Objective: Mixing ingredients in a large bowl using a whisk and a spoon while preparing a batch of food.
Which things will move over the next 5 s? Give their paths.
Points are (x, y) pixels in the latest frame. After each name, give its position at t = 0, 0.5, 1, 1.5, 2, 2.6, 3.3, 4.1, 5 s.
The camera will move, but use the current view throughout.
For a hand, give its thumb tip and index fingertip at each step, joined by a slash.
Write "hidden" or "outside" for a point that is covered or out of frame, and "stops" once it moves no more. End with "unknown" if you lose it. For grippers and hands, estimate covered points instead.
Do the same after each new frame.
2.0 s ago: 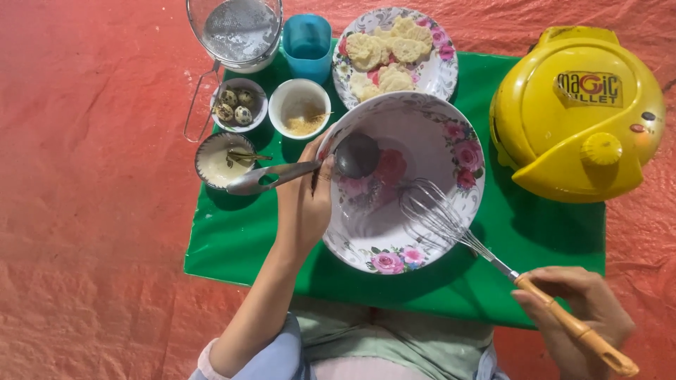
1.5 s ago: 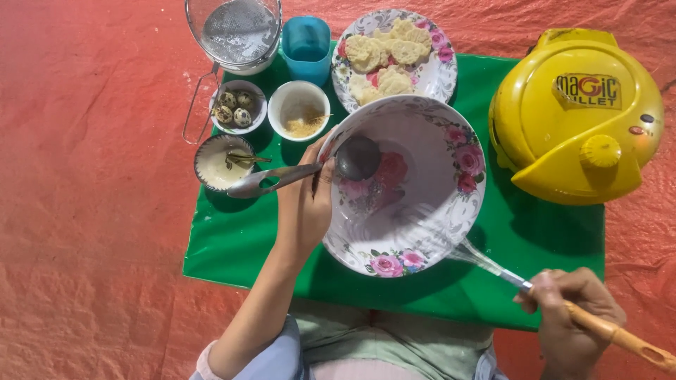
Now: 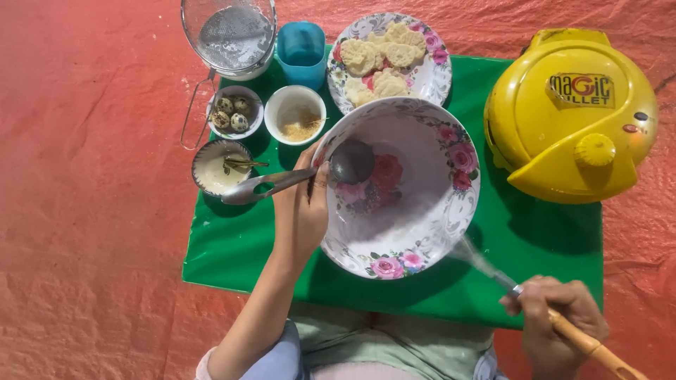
wire whisk with wooden handle: (511, 286) (514, 277) (518, 276) (513, 274) (524, 273) (513, 277) (522, 270) (522, 281) (555, 252)
metal ladle: (301, 175) (317, 141) (316, 138) (313, 136) (317, 139) (318, 139) (319, 142) (324, 143) (335, 152)
left hand: (326, 167)/(325, 140) (340, 147)/(342, 118) (341, 142)/(344, 118) (340, 142)/(343, 116) (342, 144)/(345, 118) (342, 143)/(345, 118) (343, 146)/(348, 118) (345, 147)/(353, 119) (343, 136)/(353, 106)
right hand: (527, 294)/(537, 299) (528, 280)/(537, 289) (537, 281)/(545, 294) (535, 282)/(543, 289) (548, 276)/(559, 288) (542, 279)/(549, 292) (544, 269)/(554, 284) (546, 281)/(554, 294) (592, 248)/(596, 262)

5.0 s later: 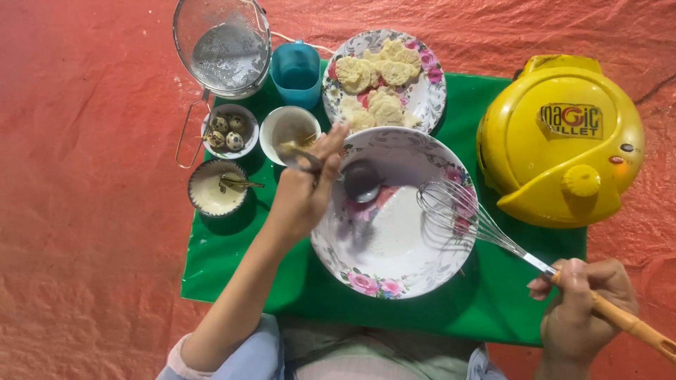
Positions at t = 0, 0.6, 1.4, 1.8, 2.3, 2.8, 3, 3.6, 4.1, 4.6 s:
large floral mixing bowl: (394, 212) (393, 216) (395, 224) (393, 229) (387, 215) (384, 197) stops
wire whisk with wooden handle: (540, 265) (483, 230) (494, 272) (487, 240) (496, 263) (494, 271) (489, 277) (477, 286) (499, 270) (486, 278)
metal ladle: (331, 172) (320, 261) (308, 233) (309, 250) (301, 198) (332, 138) (331, 138) (330, 137) (333, 140) (335, 141)
left hand: (338, 158)/(349, 125) (310, 254)/(317, 221) (309, 221)/(316, 193) (315, 244)/(304, 209) (321, 198)/(322, 171) (340, 150)/(356, 126) stops
right hand: (575, 263)/(576, 277) (511, 224)/(486, 230) (538, 275)/(499, 277) (518, 232)/(490, 246) (511, 267)/(511, 262) (507, 275)/(517, 275) (499, 283)/(511, 285) (483, 303)/(487, 298) (504, 290)/(521, 284) (497, 287)/(509, 288)

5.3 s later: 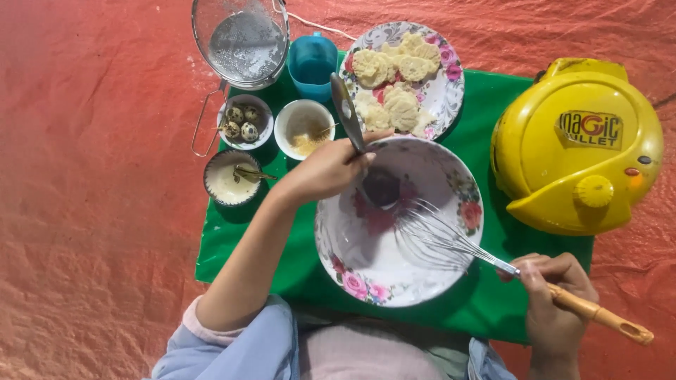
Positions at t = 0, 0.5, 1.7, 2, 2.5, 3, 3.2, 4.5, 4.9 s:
large floral mixing bowl: (399, 221) (405, 227) (389, 202) (391, 195) (393, 196) (392, 197) (392, 196) (407, 228) (401, 223)
wire whisk with wooden handle: (510, 269) (515, 265) (503, 261) (506, 246) (501, 261) (492, 266) (495, 260) (553, 290) (558, 291)
metal ladle: (359, 146) (325, 249) (318, 170) (341, 132) (346, 131) (349, 132) (347, 130) (321, 192) (309, 199)
left hand: (364, 160)/(388, 137) (338, 238)/(350, 201) (329, 171)/(333, 145) (353, 142)/(369, 116) (358, 140)/(368, 120) (360, 140)/(374, 120) (359, 140)/(376, 121) (334, 193)/(336, 177) (331, 196)/(339, 169)
right hand: (525, 271)/(537, 278) (535, 266)/(541, 274) (515, 261)/(507, 251) (511, 264)/(522, 254) (511, 280)/(522, 275) (502, 289)/(511, 284) (499, 291)/(509, 287) (626, 314)/(584, 308) (611, 306)/(582, 301)

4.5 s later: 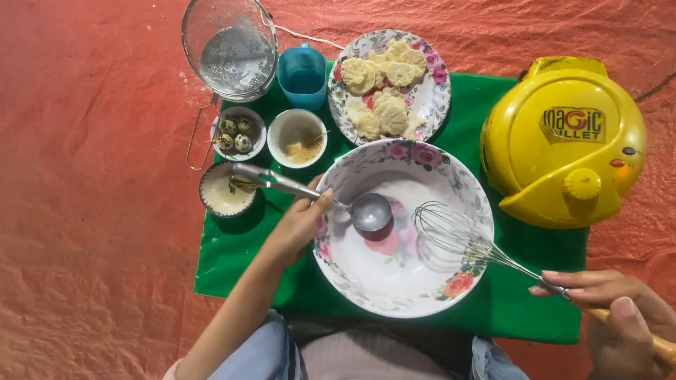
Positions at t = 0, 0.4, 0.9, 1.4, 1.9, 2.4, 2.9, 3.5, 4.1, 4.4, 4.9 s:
large floral mixing bowl: (402, 228) (395, 222) (382, 207) (385, 202) (385, 202) (393, 210) (391, 210) (389, 216) (385, 216) (389, 216) (406, 226)
wire whisk with wooden handle: (547, 283) (552, 283) (521, 268) (507, 260) (493, 269) (509, 276) (506, 269) (450, 232) (463, 237) (444, 239) (465, 235)
metal ladle: (316, 195) (304, 202) (326, 150) (339, 138) (341, 137) (328, 158) (307, 192) (298, 218) (298, 215) (304, 215) (315, 219)
left hand: (328, 196)/(330, 179) (325, 199)/(332, 172) (338, 157)/(348, 134) (351, 145)/(361, 127) (353, 146)/(365, 127) (342, 160)/(353, 129) (323, 189)/(339, 169) (311, 210)/(306, 173) (286, 201)/(298, 168) (304, 201)/(305, 164) (313, 204)/(327, 176)
right hand: (618, 302)/(578, 299) (603, 296)/(576, 292) (549, 276)/(556, 276) (533, 275)/(539, 275) (521, 281)/(525, 288) (547, 280)/(542, 284) (548, 272)/(543, 269) (485, 252)/(466, 233) (510, 249)/(490, 243) (483, 245)/(472, 227) (512, 228)/(487, 214)

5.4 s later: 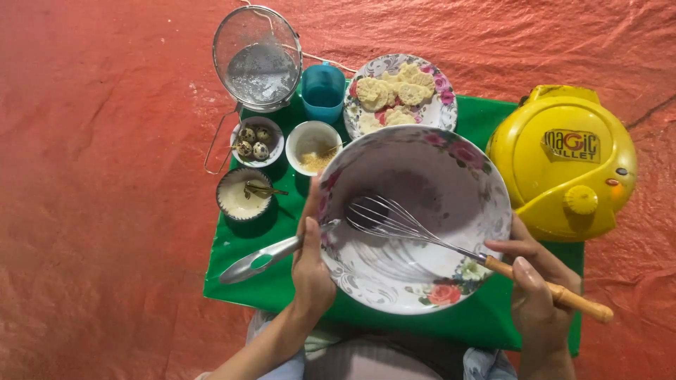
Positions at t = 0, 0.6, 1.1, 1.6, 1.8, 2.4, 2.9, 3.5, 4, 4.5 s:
large floral mixing bowl: (414, 220) (405, 222) (398, 219) (395, 210) (396, 210) (397, 209) (399, 210) (383, 206) stops
wire whisk with wooden handle: (474, 256) (457, 238) (443, 247) (432, 254) stops
metal ladle: (304, 240) (313, 209) (313, 221) (304, 208) stops
small thin metal utensil: hidden hidden hidden hidden hidden (508, 250) (583, 269) (597, 278) (568, 256) (584, 243)
left hand: (313, 220)/(322, 179) (322, 192)/(337, 164) (328, 214)/(308, 172) (322, 225)/(301, 182) (325, 224)/(300, 177) (329, 225)/(315, 174) (340, 228)/(329, 174) (317, 222)/(329, 189) stops
right hand: (519, 277)/(493, 251) (497, 231)/(471, 228) (482, 249)/(481, 223) (443, 291)/(476, 249) (454, 295)/(464, 270) (505, 257)/(508, 258) (571, 280)/(593, 265) (572, 280)/(576, 276) (563, 267)/(582, 242) (577, 250)/(604, 227)

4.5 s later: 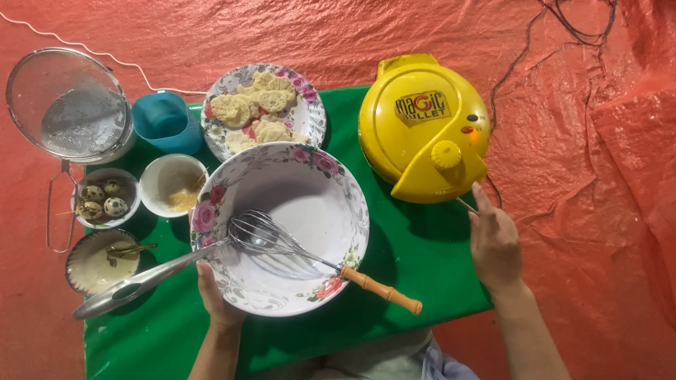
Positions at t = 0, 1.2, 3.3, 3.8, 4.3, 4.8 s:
yellow cake maker lid: (425, 131) (439, 115) (443, 21) (442, 27) (447, 29) (432, 109)
right hand: (471, 215)/(478, 187) (504, 181)/(490, 157) (358, 317)/(338, 303) (368, 315)/(344, 307) (540, 25)/outside (497, 174)/(480, 151)

